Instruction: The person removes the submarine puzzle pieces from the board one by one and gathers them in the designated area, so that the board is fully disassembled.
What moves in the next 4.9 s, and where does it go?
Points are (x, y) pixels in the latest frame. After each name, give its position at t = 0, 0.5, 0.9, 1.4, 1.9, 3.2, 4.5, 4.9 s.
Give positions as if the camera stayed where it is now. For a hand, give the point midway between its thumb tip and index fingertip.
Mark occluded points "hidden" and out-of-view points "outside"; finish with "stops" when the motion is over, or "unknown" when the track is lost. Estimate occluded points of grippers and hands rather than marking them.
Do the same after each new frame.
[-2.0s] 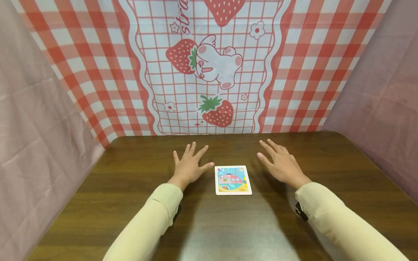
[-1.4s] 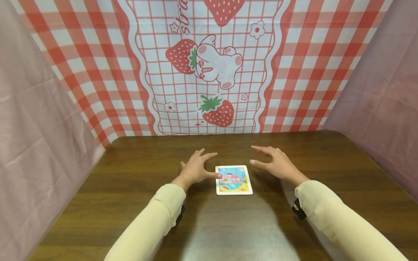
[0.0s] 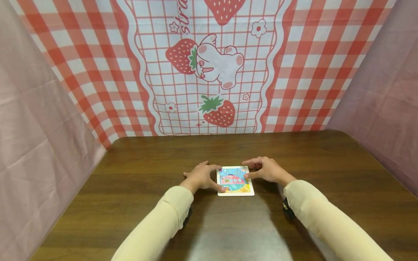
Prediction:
light blue corner puzzle piece: (242, 173) (242, 173) (242, 173) (239, 171) (239, 172) (253, 162) stops
right hand: (246, 170) (247, 172) (246, 172) (245, 172) (244, 172) (259, 162) (254, 166) (246, 177)

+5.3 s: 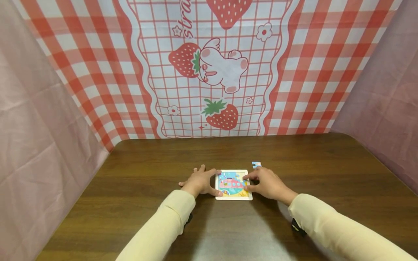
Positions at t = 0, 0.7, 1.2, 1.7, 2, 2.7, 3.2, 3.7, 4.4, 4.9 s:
pink, blue and yellow edge puzzle piece: (241, 184) (241, 182) (241, 182) (242, 182) (244, 183) (257, 172) (271, 164) stops
right hand: (246, 184) (247, 183) (247, 184) (247, 183) (248, 183) (263, 172) (277, 165) stops

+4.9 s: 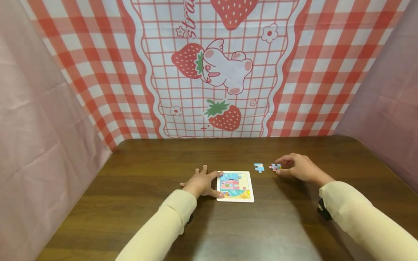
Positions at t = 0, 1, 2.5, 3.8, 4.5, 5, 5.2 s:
yellow corner puzzle piece: (245, 194) (245, 194) (246, 193) (248, 189) (253, 185) (270, 175) (278, 172)
right hand: (278, 168) (250, 190) (250, 192) (253, 190) (258, 185) (275, 176) (283, 172)

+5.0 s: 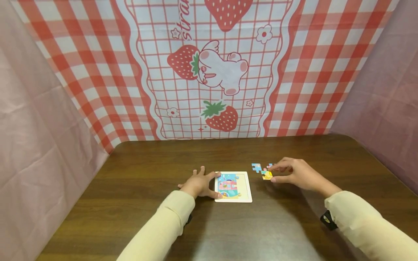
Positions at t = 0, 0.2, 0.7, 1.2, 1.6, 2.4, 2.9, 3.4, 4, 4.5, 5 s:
yellow corner puzzle piece: (267, 175) (274, 171) (289, 164) stops
right hand: (272, 175) (280, 171) (294, 166) (295, 167) (295, 167) (283, 166) (257, 173) (240, 178) (238, 182) stops

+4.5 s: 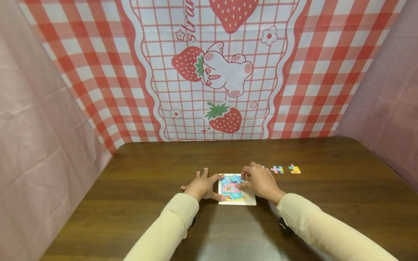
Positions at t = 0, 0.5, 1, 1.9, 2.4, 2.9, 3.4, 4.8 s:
blue edge puzzle piece: (236, 178) (237, 182) (238, 181) (262, 179) (264, 183) stops
right hand: (244, 184) (245, 184) (244, 183) (267, 180) (269, 185) (267, 181) (254, 183) (240, 189)

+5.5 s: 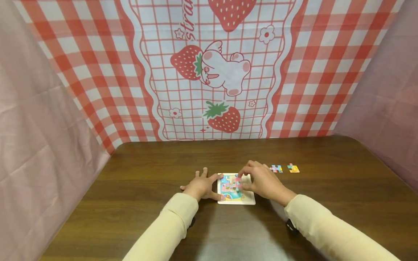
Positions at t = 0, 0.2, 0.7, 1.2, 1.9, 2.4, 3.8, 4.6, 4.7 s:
pink center puzzle piece: (237, 183) (243, 178) (260, 175) (277, 178) (282, 184) stops
right hand: (243, 183) (248, 178) (264, 175) (282, 178) (286, 184) (286, 183) (245, 193) (241, 199) (242, 198)

